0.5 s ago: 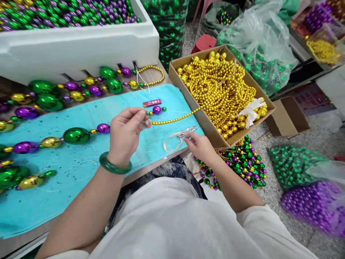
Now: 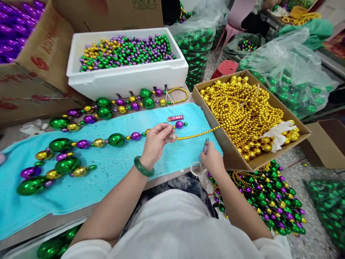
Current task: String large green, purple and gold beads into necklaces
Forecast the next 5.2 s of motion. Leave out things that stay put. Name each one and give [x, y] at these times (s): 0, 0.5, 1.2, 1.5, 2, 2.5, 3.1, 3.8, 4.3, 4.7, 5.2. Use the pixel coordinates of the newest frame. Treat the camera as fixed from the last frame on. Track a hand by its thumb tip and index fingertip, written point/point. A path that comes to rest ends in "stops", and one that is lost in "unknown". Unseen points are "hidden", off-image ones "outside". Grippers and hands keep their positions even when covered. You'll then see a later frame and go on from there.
strand of small gold beads: [196, 135] [195, 139] [198, 139] [199, 138] [195, 141] [204, 134] [212, 132] [200, 141] [204, 134] [192, 147] [192, 145]
small metal snips with cord loop: [206, 147] [203, 147] [191, 145] [189, 148] [193, 152] [182, 141] [193, 148] stops
thin white thread: [116, 167] [116, 167] [116, 167] [116, 167] [116, 167] [116, 167] [116, 167] [116, 167] [160, 145] [153, 141] [156, 140]
left hand: [174, 128]/[172, 128] [179, 136]/[177, 137] [180, 139]/[177, 140] [181, 140]/[177, 141] [178, 138]/[175, 139] [176, 127]/[173, 128] [223, 200]/[225, 205] [162, 161]/[163, 161] [157, 140]/[155, 139] [150, 137]/[150, 136] [155, 140]/[155, 140]
right hand: [203, 153]/[205, 145] [199, 151]/[194, 144] [187, 146]/[183, 145] [184, 148]/[181, 149] [188, 155]/[185, 153] [178, 141]/[175, 141] [216, 121]/[217, 122] [198, 134]/[199, 134] [170, 141]/[173, 143] [151, 144]/[156, 145] [158, 151]/[160, 152]

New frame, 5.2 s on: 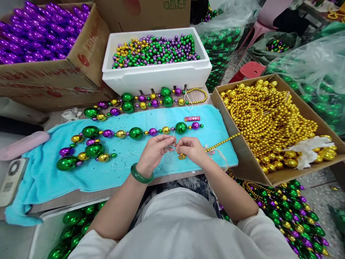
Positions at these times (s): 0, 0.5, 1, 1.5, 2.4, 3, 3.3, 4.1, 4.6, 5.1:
strand of small gold beads: [210, 148] [211, 148] [192, 154] [192, 154] [191, 154] [210, 148] [214, 147] [210, 150] stops
thin white thread: [174, 138] [176, 140] [182, 143] [186, 137] [186, 144] [183, 142] [181, 143] [183, 140] stops
left hand: [176, 139]/[174, 139] [177, 140]/[177, 141] [183, 144]/[183, 145] [184, 144]/[183, 146] [187, 147]/[186, 149] [182, 141]/[183, 143] [185, 144]/[185, 147] [183, 140]/[183, 143] stops
right hand: [176, 149]/[178, 150] [178, 148]/[178, 149] [181, 140]/[184, 143] [191, 132]/[192, 134] [187, 142]/[187, 144] [185, 142]/[187, 146] [187, 145]/[180, 144] [183, 143]/[183, 145] [184, 143]/[180, 144] [188, 139]/[185, 140]

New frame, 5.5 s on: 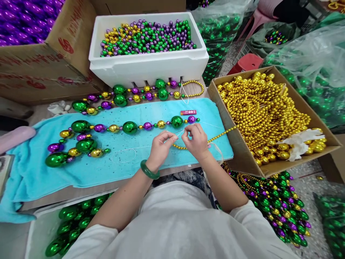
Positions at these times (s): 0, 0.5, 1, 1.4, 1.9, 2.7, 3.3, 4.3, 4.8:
strand of small gold beads: [209, 141] [188, 148] [188, 148] [181, 145] [173, 143] [173, 142] [184, 140] [154, 146] [178, 145]
thin white thread: [180, 133] [179, 134] [162, 136] [149, 137] [142, 138] [136, 149] [125, 154] stops
left hand: [178, 137]/[177, 140] [178, 138]/[177, 140] [161, 135]/[160, 134] [150, 143]/[145, 143] [140, 143]/[137, 143] [130, 153]/[129, 151] [176, 135]/[180, 134] [190, 136]/[190, 141] [188, 135]/[190, 140]
right hand: [187, 131]/[184, 132] [182, 132]/[182, 132] [193, 135]/[189, 136] [208, 142]/[207, 141] [205, 138]/[203, 138] [209, 137]/[203, 134] [204, 134]/[201, 136] [205, 131]/[199, 127] [206, 126]/[207, 128]

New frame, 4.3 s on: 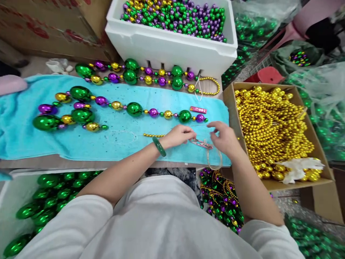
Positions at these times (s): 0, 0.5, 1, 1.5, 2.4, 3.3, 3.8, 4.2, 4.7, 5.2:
strand of small gold beads: [156, 136] [181, 141] [191, 140] [184, 140] [173, 137] stops
left hand: [196, 135]/[194, 140] [195, 134]/[195, 139] [199, 134]/[196, 139] [195, 133]/[195, 136] [124, 133]/[125, 136] [137, 137]/[141, 134] [138, 138]/[141, 130] [139, 136]/[141, 135] [148, 137]/[149, 136] [156, 137]/[156, 136]
right hand: [212, 133]/[207, 128] [215, 130]/[215, 132] [198, 136]/[194, 127] [202, 136]/[200, 138] [219, 135]/[217, 136] [210, 136]/[211, 137] stops

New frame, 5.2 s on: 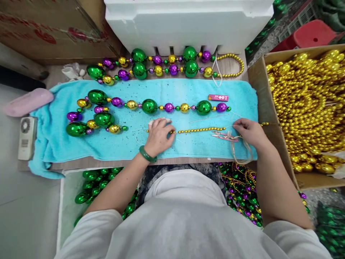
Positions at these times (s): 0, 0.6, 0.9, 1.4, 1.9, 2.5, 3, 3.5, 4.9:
strand of small gold beads: [192, 130] [193, 131] [190, 131] [194, 131] [196, 131] [173, 132] [173, 132] [174, 132] [171, 132]
left hand: [174, 133]/[174, 132] [177, 133]/[178, 131] [187, 134]/[187, 129] [190, 134]/[189, 129] [191, 134]/[191, 128] [203, 134]/[202, 128] [203, 131]/[202, 127] [203, 130]/[203, 129] [221, 125]/[220, 126]

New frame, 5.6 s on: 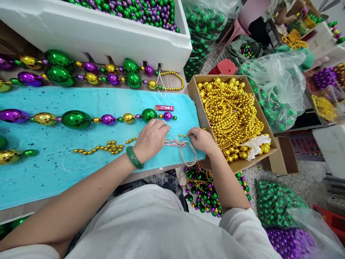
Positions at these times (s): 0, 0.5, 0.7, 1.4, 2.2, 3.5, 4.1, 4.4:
strand of small gold beads: [112, 147] [112, 148] [103, 147] [132, 150] [97, 150] [95, 150] [101, 150] [103, 151]
small metal snips with cord loop: [175, 144] [175, 144] [175, 144] [175, 144] [173, 143] [178, 149] [185, 148] [162, 149]
left hand: [167, 131]/[170, 131] [173, 135]/[174, 139] [159, 136]/[161, 139] [162, 134]/[161, 139] [164, 133]/[161, 136] [151, 128]/[149, 129] [154, 131]/[152, 132] [153, 132]/[150, 135]
right hand: [192, 136]/[188, 137] [205, 123]/[205, 124] [225, 116]/[227, 118] [162, 134]/[158, 133] [177, 143]/[175, 143] [177, 149]/[178, 152] [181, 154]/[178, 151] [156, 153]/[153, 149]

